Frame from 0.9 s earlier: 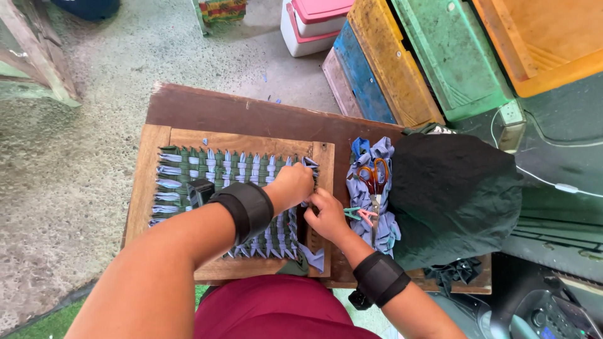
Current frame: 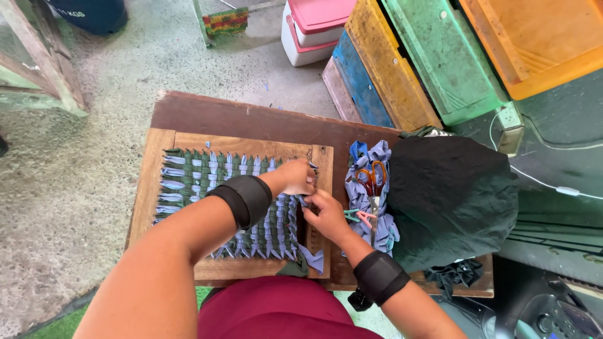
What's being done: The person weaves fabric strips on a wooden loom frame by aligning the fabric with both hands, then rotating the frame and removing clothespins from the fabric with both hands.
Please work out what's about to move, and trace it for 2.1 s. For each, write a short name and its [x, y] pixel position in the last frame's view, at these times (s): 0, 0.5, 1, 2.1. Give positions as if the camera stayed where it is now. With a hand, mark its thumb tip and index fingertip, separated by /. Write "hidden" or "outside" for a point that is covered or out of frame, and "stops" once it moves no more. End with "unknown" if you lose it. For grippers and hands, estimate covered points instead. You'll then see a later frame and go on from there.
light blue fabric strip: [306, 198] [308, 189] [305, 190] [307, 185]
right hand: [304, 210]/[308, 202] [309, 192]/[313, 188] [307, 191]/[309, 188] [307, 202]/[307, 196]

